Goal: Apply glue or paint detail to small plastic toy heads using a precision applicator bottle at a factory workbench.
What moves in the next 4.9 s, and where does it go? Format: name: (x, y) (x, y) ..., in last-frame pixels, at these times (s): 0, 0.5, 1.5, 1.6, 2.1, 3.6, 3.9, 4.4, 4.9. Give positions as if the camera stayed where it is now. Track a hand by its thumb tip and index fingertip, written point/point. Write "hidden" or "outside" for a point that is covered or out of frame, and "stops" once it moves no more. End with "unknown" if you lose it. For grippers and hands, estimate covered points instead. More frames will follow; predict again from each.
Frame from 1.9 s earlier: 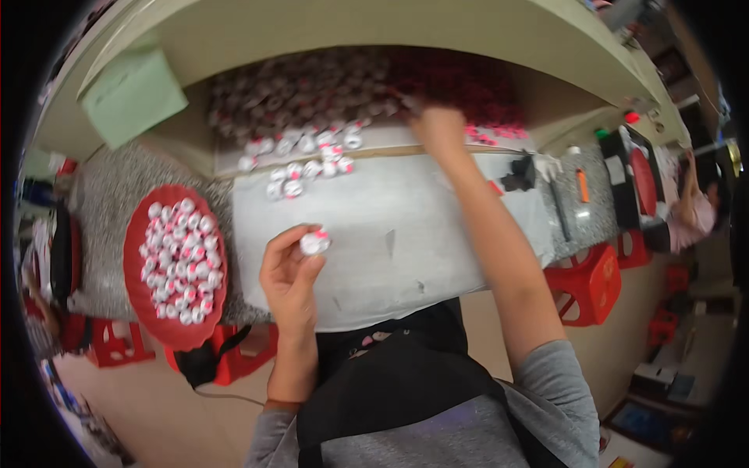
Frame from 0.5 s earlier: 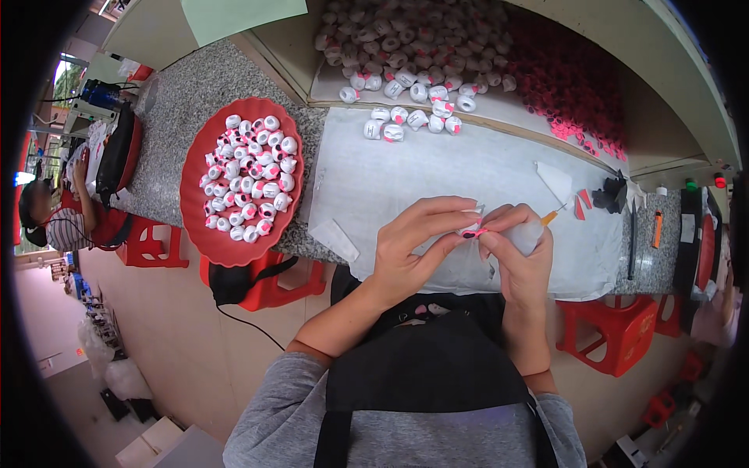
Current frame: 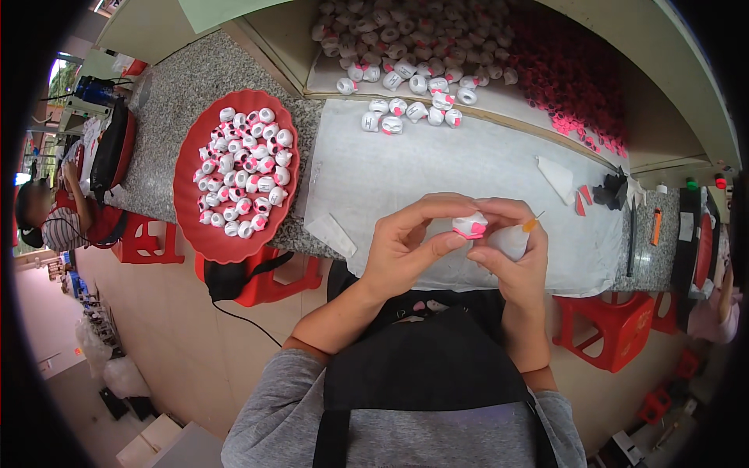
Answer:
white toy head with pink bow: (469, 226) (476, 237) (484, 236) (476, 233) (264, 148) hidden hidden hidden hidden
white toy head with pink bow: hidden hidden hidden hidden hidden hidden hidden (493, 62) (466, 197)
translucent glue bottle with orange needle tip: (511, 240) (517, 241) (526, 244) (521, 238) (553, 271) (580, 286) (571, 278) (571, 250) (592, 246)
left hand: (459, 244)/(468, 210) (463, 249)/(473, 227) (469, 248)/(476, 222) (467, 249)/(473, 223) (289, 153)/(271, 125) (504, 61)/(507, 57) (497, 84)/(504, 78) (501, 75)/(500, 60) (466, 216)/(468, 177)
right hand: (469, 250)/(487, 214) (471, 252)/(483, 224) (480, 251)/(491, 221) (480, 250)/(491, 220) (528, 299)/(535, 262) (573, 306)/(585, 257) (564, 299)/(575, 249) (573, 265)/(573, 218) (593, 256)/(605, 232)

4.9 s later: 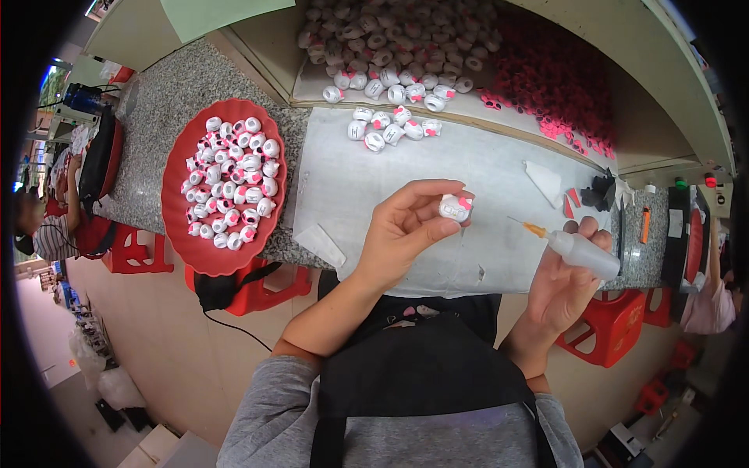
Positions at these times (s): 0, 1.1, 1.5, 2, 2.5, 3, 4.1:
white toy head with pink bow: (455, 207) (462, 229) (462, 231) (465, 233) (467, 237) (465, 233) (393, 193)
translucent glue bottle with orange needle tip: (582, 253) (534, 314) (533, 317) (533, 315) (528, 317) (532, 313) (515, 109)
left hand: (455, 227)/(457, 187) (461, 252)/(459, 209) (462, 254)/(459, 211) (465, 258)/(463, 213) (467, 261)/(470, 223) (467, 256)/(470, 218) (401, 213)/(387, 175)
right hand: (582, 264)/(594, 239) (509, 333)/(556, 304) (508, 333)/(554, 309) (510, 332)/(551, 307) (514, 328)/(547, 306) (512, 320)/(552, 303) (509, 117)/(508, 95)

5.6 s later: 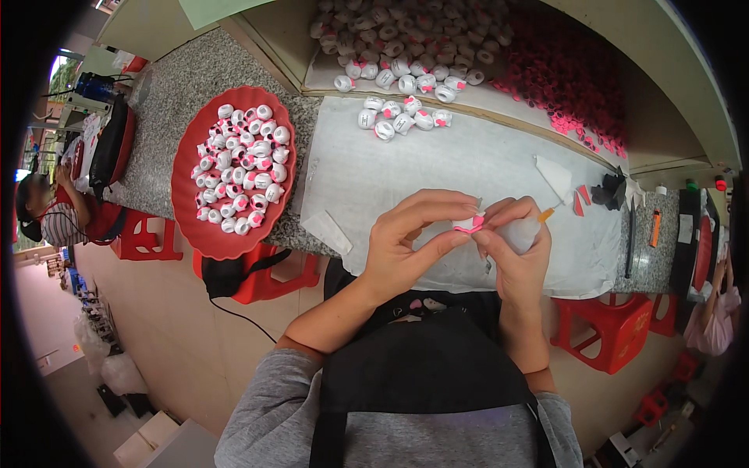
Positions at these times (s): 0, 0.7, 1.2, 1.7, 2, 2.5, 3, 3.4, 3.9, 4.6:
white toy head with pink bow: (468, 221) (478, 242) (478, 240) (478, 234) (477, 231) (477, 223) (502, 260) (474, 258) hidden hidden
white toy head with pink bow: (475, 77) (475, 77) (475, 77) (475, 77) (475, 77) (475, 77) (475, 77) (475, 77) (475, 77) (483, 96)
translucent glue bottle with orange needle tip: (523, 232) (518, 243) (516, 240) (518, 241) (516, 239) (513, 231) (541, 259) (516, 251) (524, 242) (548, 247)
small pink and black plastic piece: (468, 229) (479, 251) hidden hidden hidden hidden hidden hidden hidden hidden
left hand: (461, 242)/(468, 211) (465, 255)/(471, 237) (466, 256)/(474, 231) (466, 250)/(473, 220) (465, 246)/(474, 219) (466, 238)/(472, 211) (488, 281)/(495, 257) (462, 277)/(468, 253) (314, 191)/(301, 154) (483, 117)/(485, 88)
right hand: (478, 235)/(491, 223) (472, 259)/(484, 227) (472, 258)/(483, 228) (477, 250)/(483, 215) (477, 247)/(483, 214) (483, 237)/(483, 210) (506, 270)/(520, 242) (483, 268)/(496, 236) (499, 250)/(506, 215) (545, 255)/(555, 214)

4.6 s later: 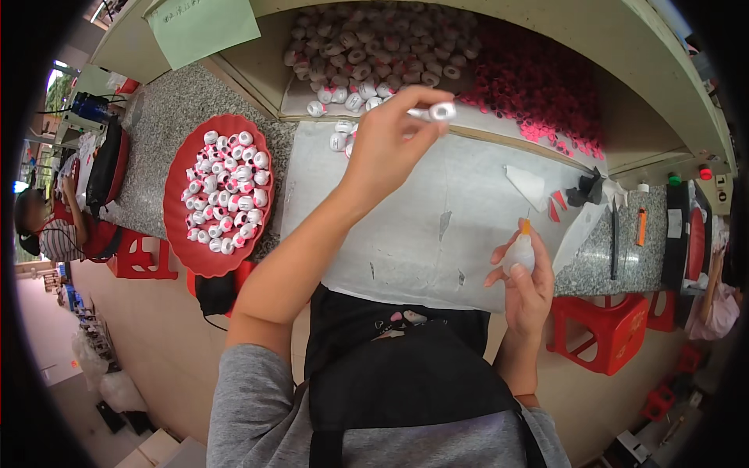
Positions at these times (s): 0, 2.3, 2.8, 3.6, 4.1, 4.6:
white toy head with pink bow: (441, 112) hidden hidden (428, 236) (403, 182) (403, 182)
translucent glue bottle with orange needle tip: (520, 255) (494, 325) (494, 328) (515, 315) (571, 246) (522, 243)
right hand: (516, 263)/(525, 222) (467, 344)/(518, 313) (475, 345)/(518, 316) (488, 333)/(537, 305) (567, 249)/(576, 250) (574, 268)/(581, 256)

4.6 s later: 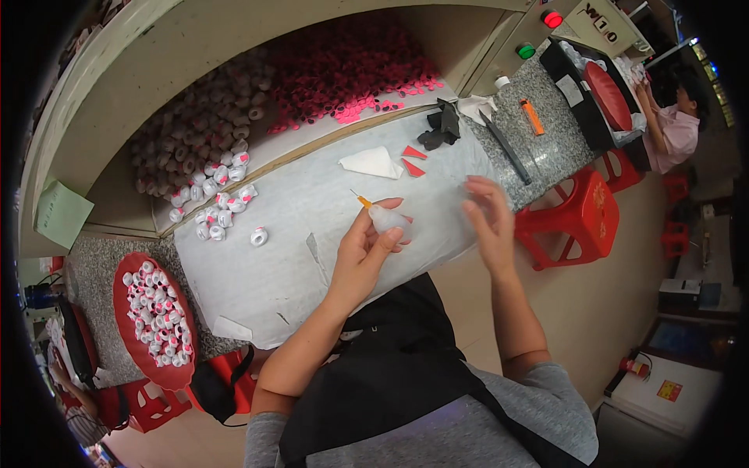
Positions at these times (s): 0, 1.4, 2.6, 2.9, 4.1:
translucent glue bottle with orange needle tip: (390, 221) (419, 265) (460, 298) (459, 298) (442, 262)
orange lighter: (532, 117) (538, 150) (495, 280) (494, 280) (545, 124)
left hand: (396, 229)/(396, 205) (435, 277)/(434, 253) (470, 311)/(463, 289) (469, 311)/(462, 288) (454, 276)/(447, 244)
right hand: (470, 205)/(471, 189) (541, 158)/(547, 144) (508, 268)/(485, 283) (509, 268)/(486, 284) (544, 131)/(554, 119)

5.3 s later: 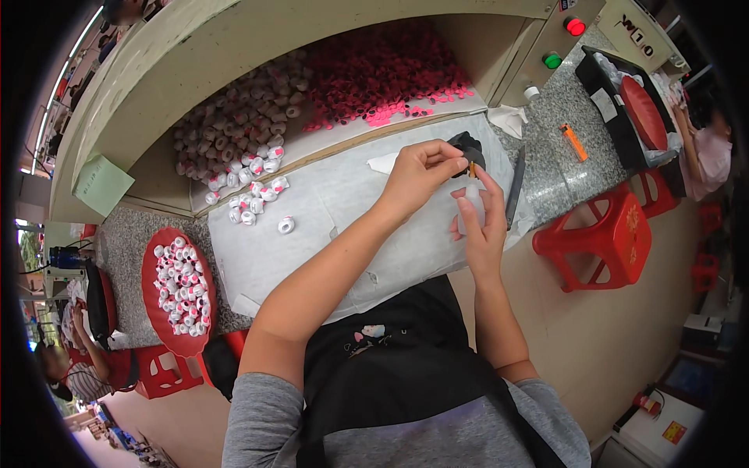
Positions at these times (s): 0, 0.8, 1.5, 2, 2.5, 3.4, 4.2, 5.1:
white toy head with pink bow: (286, 225) (286, 225) (287, 225) (276, 237) (281, 247) (286, 250) (295, 251) (300, 251)
translucent glue bottle with orange needle tip: (470, 207) (490, 219) (385, 239) (349, 234) (339, 266) (325, 291) stops
black cloth scrap: (467, 150) (501, 143) (481, 161) stops
left hand: (462, 163)/(464, 161) (488, 127)/(494, 128) (289, 226)/(278, 218) (285, 247)/(280, 222) (289, 263)/(280, 233) (294, 266)/(284, 235) (303, 267)/(293, 234) (312, 267)/(297, 241)
right hand: (465, 202)/(476, 172) (487, 216)/(496, 188) (380, 243)/(379, 198) (345, 242)/(351, 209) (324, 295)/(364, 242) (310, 319)/(347, 277) (307, 314)/(353, 274) (315, 314)/(351, 279)

